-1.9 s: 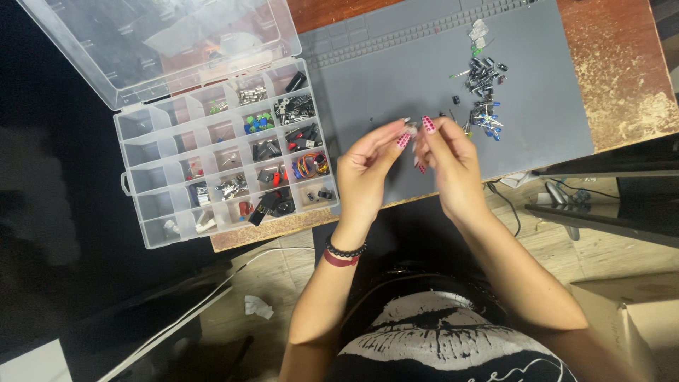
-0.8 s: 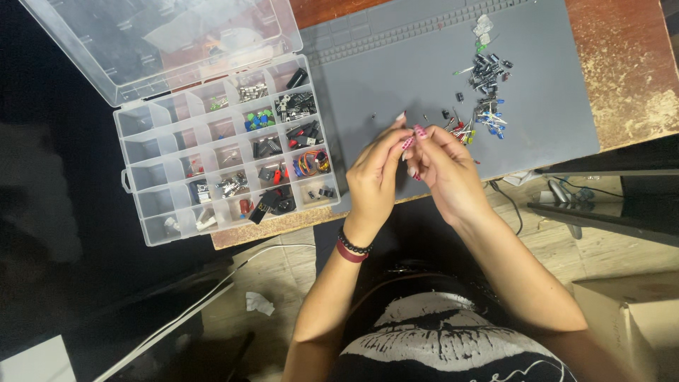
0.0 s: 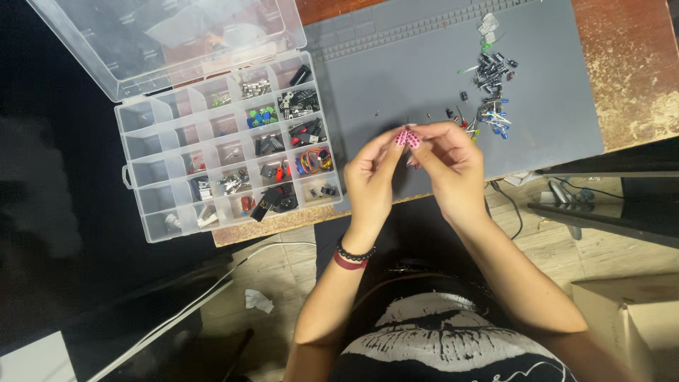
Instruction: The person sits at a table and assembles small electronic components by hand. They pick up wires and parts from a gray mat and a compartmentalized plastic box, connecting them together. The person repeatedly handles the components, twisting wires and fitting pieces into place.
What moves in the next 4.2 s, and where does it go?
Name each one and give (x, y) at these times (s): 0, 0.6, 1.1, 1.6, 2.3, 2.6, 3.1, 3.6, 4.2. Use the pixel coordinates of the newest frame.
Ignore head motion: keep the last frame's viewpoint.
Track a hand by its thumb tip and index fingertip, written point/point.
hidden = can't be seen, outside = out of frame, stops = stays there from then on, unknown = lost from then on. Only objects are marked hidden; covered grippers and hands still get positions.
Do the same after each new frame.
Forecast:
small translucent white connector: (406, 129) (411, 148) (409, 143) (301, 189) (156, 230) hidden hidden hidden hidden
left hand: (401, 140)/(401, 126) (404, 144)/(413, 141) (406, 151)/(404, 133) (299, 197)/(292, 187) (153, 233)/(157, 231) (147, 243)/(163, 242) (374, 188)/(375, 173) (392, 136)/(397, 125) (390, 134)/(394, 123)
right hand: (412, 141)/(410, 131) (404, 149)/(405, 133) (414, 149)/(415, 143) (367, 174)/(371, 155) (393, 148)/(393, 143) (402, 146)/(404, 141) (486, 83)/(489, 81) (492, 36)/(501, 15) (480, 39)/(486, 24)

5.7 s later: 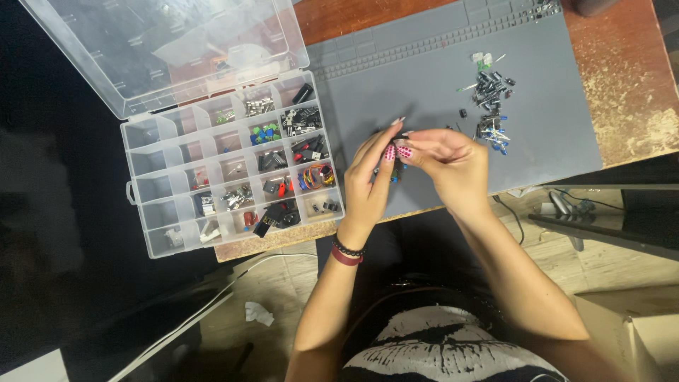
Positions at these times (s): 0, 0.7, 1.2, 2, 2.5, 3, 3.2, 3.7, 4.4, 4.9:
small translucent white connector: (398, 142) (401, 143) (408, 149) (413, 144) (402, 149) (410, 147) (417, 152) (418, 147) (409, 156) (423, 161)
left hand: (390, 151)/(397, 124) (398, 151)/(400, 132) (406, 155)/(400, 147) (412, 161)/(397, 130) (395, 156)/(403, 165) (391, 160)/(405, 171) (391, 165)/(401, 169) (407, 163)/(416, 138) (406, 164)/(406, 151) (423, 169)/(426, 146)
right hand: (404, 152)/(411, 132) (409, 142)/(401, 148) (418, 142)/(416, 146) (421, 143)/(419, 133) (408, 153)/(409, 150) (417, 151)/(421, 145) (424, 148)/(431, 147) (425, 148)/(413, 159) (414, 161)/(399, 171) (434, 158)/(408, 166)

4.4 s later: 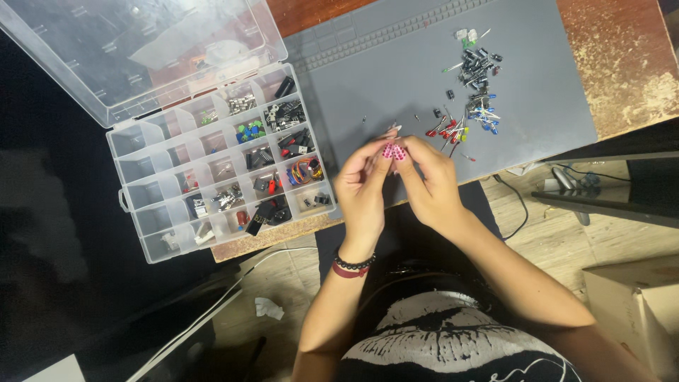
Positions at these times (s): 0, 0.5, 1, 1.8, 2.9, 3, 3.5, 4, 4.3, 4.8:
small translucent white connector: (394, 143) (408, 147) (404, 143) (399, 157) (389, 156) (385, 156) (386, 163) (288, 223) (143, 255) hidden
left hand: (391, 152)/(390, 139) (408, 156)/(410, 132) (399, 156)/(398, 143) (397, 159)/(395, 155) (387, 163)/(389, 160) (383, 165)/(384, 160) (386, 178)/(382, 152) (296, 228)/(282, 224) (147, 256)/(138, 263) (171, 243)/(163, 247)
right hand: (398, 149)/(385, 160) (420, 143)/(395, 154) (415, 148)/(389, 160) (413, 153)/(394, 164) (396, 167)/(389, 159) (395, 166)/(385, 166) (397, 159)/(380, 167) (374, 175)/(368, 181) (384, 164)/(381, 175) (391, 167)/(394, 177)

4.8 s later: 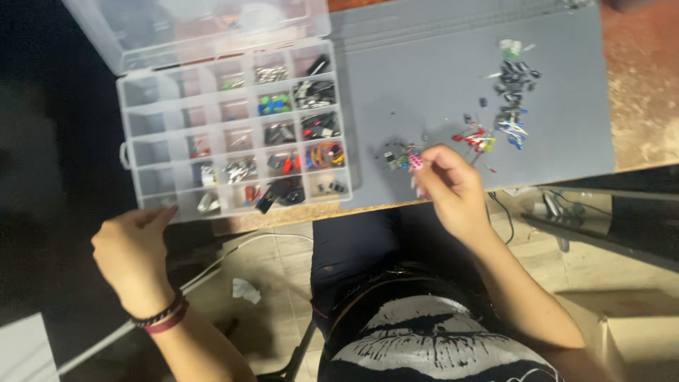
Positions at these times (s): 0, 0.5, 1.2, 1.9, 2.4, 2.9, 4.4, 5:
small translucent white connector: (506, 45) (506, 45) (504, 48) (501, 52) (426, 130) (424, 136) (419, 147) (419, 148)
left hand: (171, 208)/(161, 211) (175, 213)/(164, 209) (361, 194)/(363, 190) (415, 157)/(419, 151) (404, 151)/(410, 142) (430, 166)/(419, 129) (422, 157)/(420, 149) (421, 157)/(423, 144)
right hand: (417, 165)/(419, 175) (431, 163)/(434, 173) (518, 63)/(531, 35) (501, 62)/(504, 51) (425, 136)/(432, 127) (429, 139)/(428, 137) (421, 155)/(421, 151) (420, 157)/(422, 151)

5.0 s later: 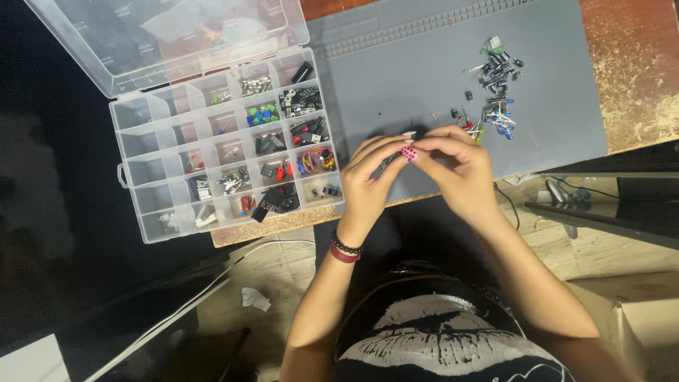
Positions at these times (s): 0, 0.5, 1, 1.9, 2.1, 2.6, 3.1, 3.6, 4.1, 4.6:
small translucent white connector: (408, 144) (408, 148) (400, 150) (417, 144) (421, 143) (398, 154) (390, 180) (381, 185) (386, 191) (387, 186)
left hand: (410, 154)/(411, 140) (411, 156)/(409, 146) (388, 146)/(400, 150) (388, 152)/(403, 160) (408, 158)/(413, 136) (391, 161)/(389, 149) (403, 185)/(393, 173) (399, 194)/(401, 175) (400, 203)/(394, 185) (396, 194)/(395, 176)
right hand: (410, 154)/(412, 147) (412, 153)/(413, 153) (424, 149)/(430, 157) (434, 144)/(422, 166) (431, 144)/(411, 156) (402, 164)/(413, 165) (389, 188)/(388, 177) (378, 191)/(379, 179) (385, 194)/(385, 185) (385, 188)/(388, 180)

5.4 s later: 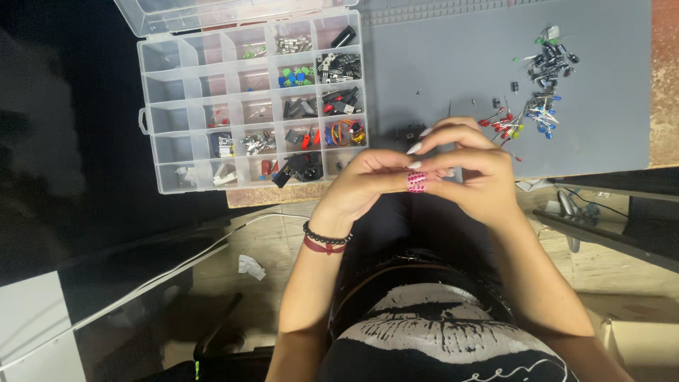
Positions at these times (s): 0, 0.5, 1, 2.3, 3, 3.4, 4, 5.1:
small translucent white connector: (414, 171) (409, 182) (397, 180) (210, 165) hidden hidden hidden hidden
small translucent white connector: (553, 32) (553, 32) (553, 32) (553, 32) (513, 62) (487, 82) (448, 116) (439, 119)
left hand: (426, 180)/(431, 163) (415, 186)/(420, 175) (398, 191)/(411, 178) (214, 166)/(203, 161) (436, 115)/(442, 107) (453, 123)/(447, 95) (441, 119)/(451, 102) (445, 124)/(446, 113)
right hand: (412, 187)/(418, 166) (413, 193)/(407, 180) (401, 182)/(399, 174) (555, 91)/(557, 95) (555, 38)/(553, 35) (490, 81)/(532, 71) (444, 123)/(472, 110) (440, 129)/(438, 113)

